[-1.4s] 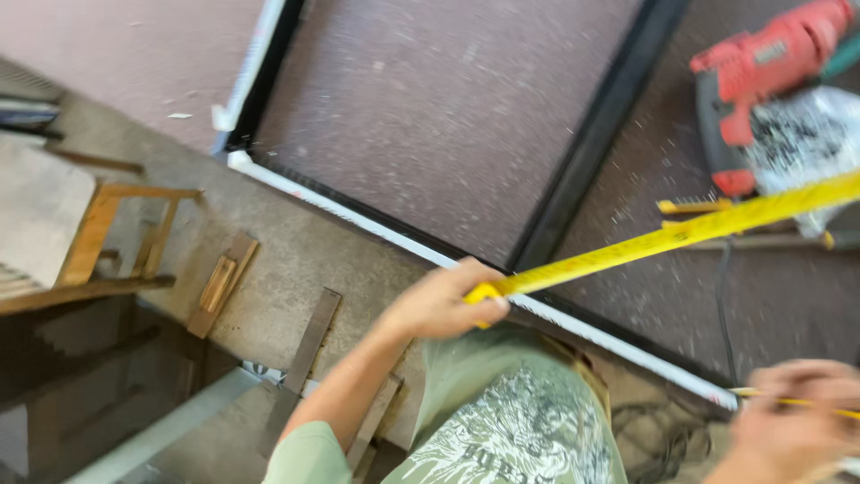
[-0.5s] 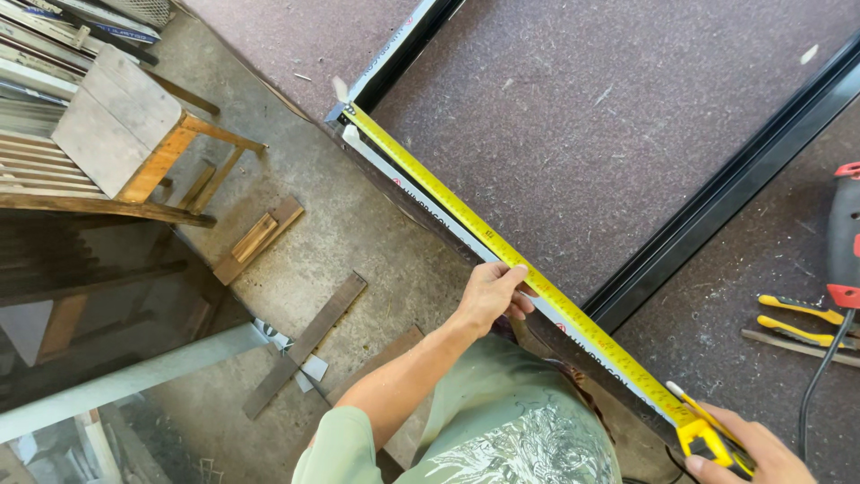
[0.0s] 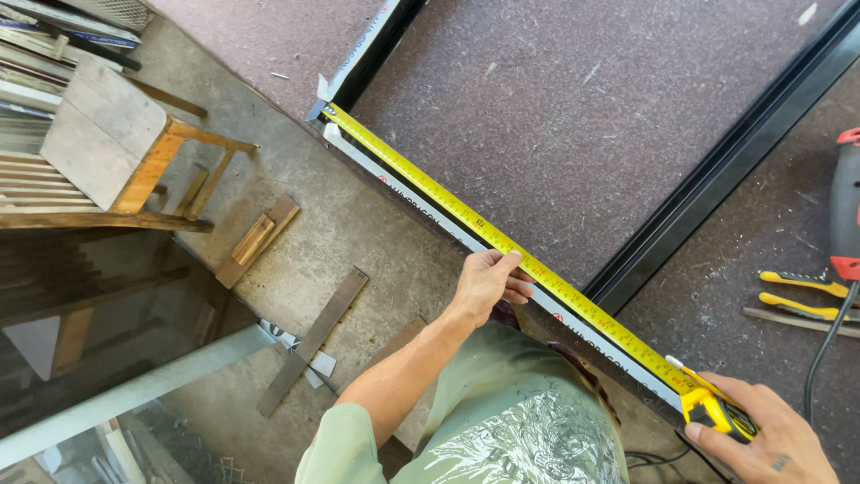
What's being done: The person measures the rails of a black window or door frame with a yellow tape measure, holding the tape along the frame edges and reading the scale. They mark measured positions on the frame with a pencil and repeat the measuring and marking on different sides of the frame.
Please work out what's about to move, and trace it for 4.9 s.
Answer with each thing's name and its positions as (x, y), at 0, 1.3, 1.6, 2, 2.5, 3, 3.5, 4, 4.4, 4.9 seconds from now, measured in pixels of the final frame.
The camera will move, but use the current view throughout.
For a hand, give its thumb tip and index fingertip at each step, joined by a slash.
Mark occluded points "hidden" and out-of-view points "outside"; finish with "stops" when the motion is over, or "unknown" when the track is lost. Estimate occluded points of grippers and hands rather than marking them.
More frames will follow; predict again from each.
yellow tape measure: (714, 414) (662, 410) (660, 413) (660, 413) (656, 410) (661, 403) (671, 402) (659, 413) (654, 410) (606, 433)
yellow and black pencil: (704, 383) (654, 380) (652, 380) (652, 379) (647, 377) (650, 369) (661, 370) (650, 379) (647, 378) (627, 404)
left hand: (519, 248)/(529, 264) (634, 274)/(607, 244) (652, 276)/(616, 259) (653, 265)/(610, 258) (657, 266)/(612, 260) (609, 276)/(582, 263) (521, 281)/(513, 276) (575, 282)/(560, 276) (588, 285)/(569, 279) (553, 421)/(580, 368)
right hand: (693, 430)/(705, 377) (645, 414)/(627, 383) (641, 415)/(626, 386) (641, 413)/(626, 385) (639, 412)/(626, 383) (647, 406)/(633, 378) (652, 399)/(641, 375) (641, 413)/(625, 386) (639, 412)/(623, 387) (604, 446)/(610, 400)

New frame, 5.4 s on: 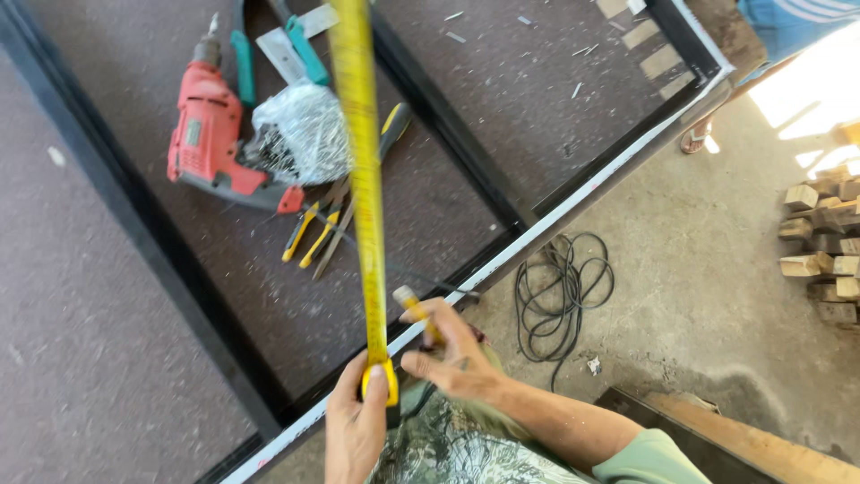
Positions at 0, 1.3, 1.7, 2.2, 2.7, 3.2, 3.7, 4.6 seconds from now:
yellow tape measure: (380, 386) (433, 321) (433, 319) (431, 320) stops
yellow and black pencil: (422, 317) (593, 166) (584, 155) (468, 195) (468, 187) stops
black aluminium crossbar: (423, 94) (423, 94) (423, 94) (444, 139) stops
left hand: (382, 371)/(379, 352) (456, 313)/(433, 301) (454, 312)/(430, 303) (451, 314)/(428, 304) stops
right hand: (419, 344)/(409, 319) (592, 170)/(591, 163) (568, 173)/(568, 159) (478, 216)/(496, 202) stops

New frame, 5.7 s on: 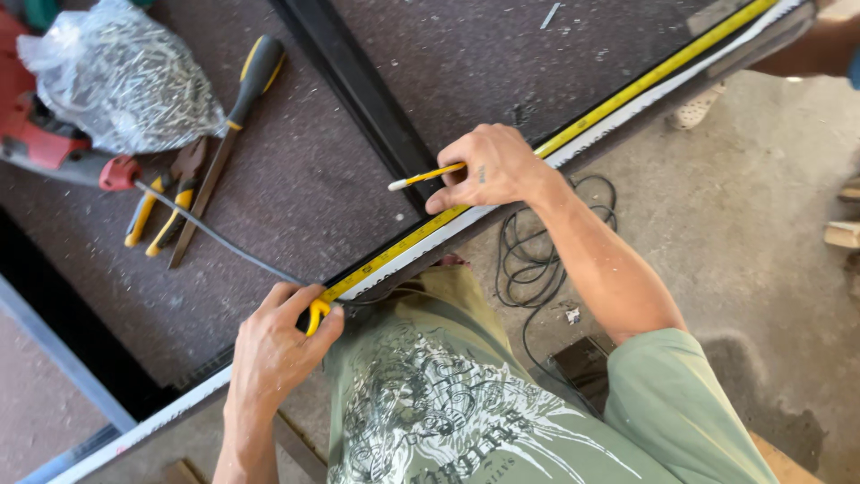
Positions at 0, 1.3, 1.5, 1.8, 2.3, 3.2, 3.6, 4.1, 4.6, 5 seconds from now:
yellow and black pencil: (431, 175) (405, 164) (405, 162) (406, 160) (406, 160) (405, 160) (401, 160) (404, 159) stops
right hand: (430, 213)/(465, 188) (412, 194)/(441, 179) (414, 194)/(442, 181) (414, 193)/(443, 181) (412, 192)/(441, 180) (409, 191)/(440, 180) (404, 193)/(436, 182) (410, 192)/(440, 182) stops

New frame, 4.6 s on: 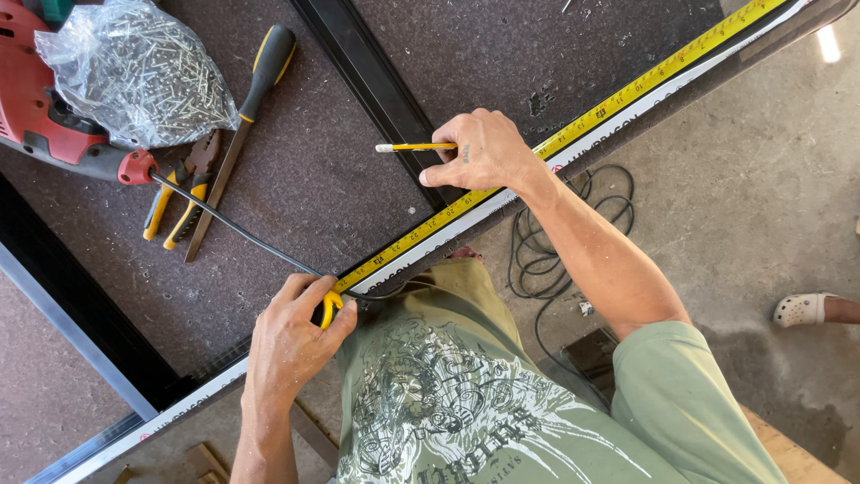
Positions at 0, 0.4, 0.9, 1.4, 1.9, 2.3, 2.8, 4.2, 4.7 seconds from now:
yellow tape measure: (329, 307) (331, 306) (330, 305) (283, 337) outside (75, 463) (89, 445) (138, 407) (147, 398)
yellow and black pencil: (422, 147) (424, 145) (424, 145) (667, 119) (424, 259) (331, 296) (347, 278) (375, 255) (380, 249)
black aluminium crossbar: (371, 78) (372, 79) (374, 79) (378, 109) stops
left hand: (351, 303)/(330, 279) (354, 302)/(332, 279) (353, 300)/(333, 277) (299, 345)/(295, 315) (146, 450)/(141, 431) (128, 435)/(123, 409) (127, 433)/(120, 403) (143, 426)/(140, 389) (144, 424)/(139, 389)
right hand: (430, 182)/(458, 172) (430, 181)/(459, 170) (426, 181)/(459, 168) (621, 125)/(628, 102) (441, 236)/(437, 234) (348, 276)/(344, 274) (360, 261)/(349, 262) (369, 238)/(362, 244) (378, 239)/(371, 243)

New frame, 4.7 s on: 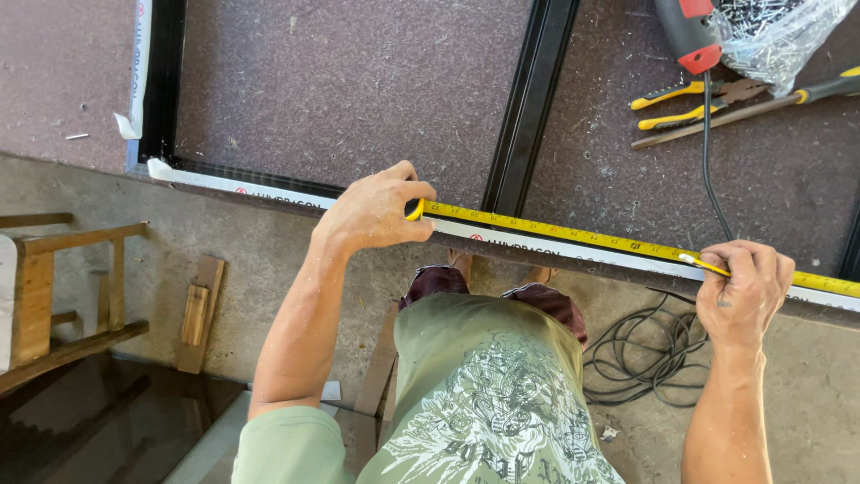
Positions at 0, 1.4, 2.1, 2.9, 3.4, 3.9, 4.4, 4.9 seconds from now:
yellow tape measure: (414, 208) (414, 208) (414, 208) (413, 207) (412, 210) (398, 227) (645, 259) (690, 254)
yellow and black pencil: (708, 266) (693, 338) (673, 334) (664, 331) (657, 332) (763, 390) outside outside
left hand: (426, 228)/(429, 197) (426, 227)/(430, 197) (427, 226)/(429, 196) (425, 225)/(430, 195) (425, 227)/(427, 197) (412, 221)/(417, 206) (668, 259)/(649, 239) (714, 250)/(693, 234)
right hand: (715, 258)/(707, 256) (700, 319)/(656, 287) (666, 314)/(632, 288) (649, 311)/(620, 286) (640, 311)/(612, 291) (736, 341)/(738, 333) outside outside

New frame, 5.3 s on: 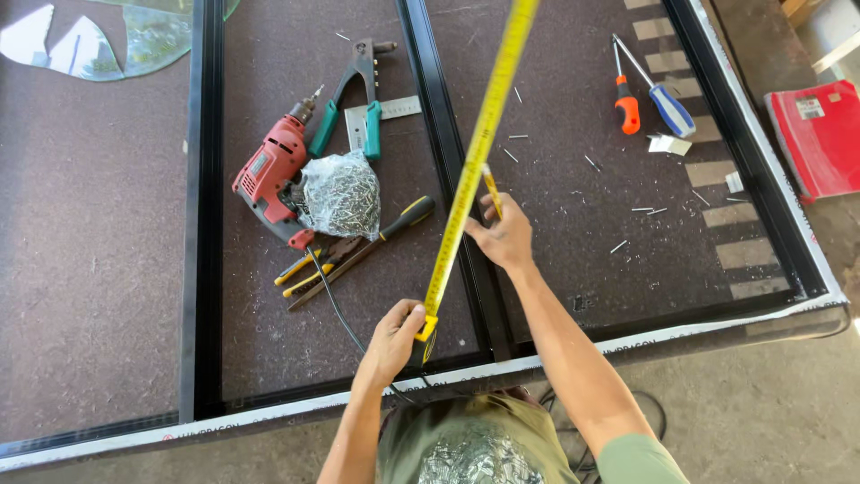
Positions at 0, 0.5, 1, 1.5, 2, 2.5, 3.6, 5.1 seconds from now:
yellow tape measure: (425, 329) (421, 328) (422, 332) (424, 330) (393, 340) (413, 374) (434, 376) (442, 384)
yellow and black pencil: (493, 192) (469, 194) (478, 196) (479, 193) (631, 247) (578, 326) (602, 333) (493, 309)
black aluminium crossbar: (442, 134) (438, 119) (448, 119) (450, 120) (477, 198) (477, 198) (477, 198) (483, 258)
left hand: (421, 309)/(429, 312) (413, 296)/(426, 298) (412, 302)/(425, 304) (413, 302)/(426, 302) (401, 327)/(404, 323) (428, 373)/(419, 360) (455, 379)/(443, 361) (461, 384)/(451, 365)
right hand: (456, 221)/(482, 201) (460, 227)/(477, 212) (469, 232)/(483, 216) (469, 229)/(485, 212) (575, 251)/(582, 245) (584, 334)/(592, 324) (605, 337)/(610, 330) (496, 332)/(514, 328)

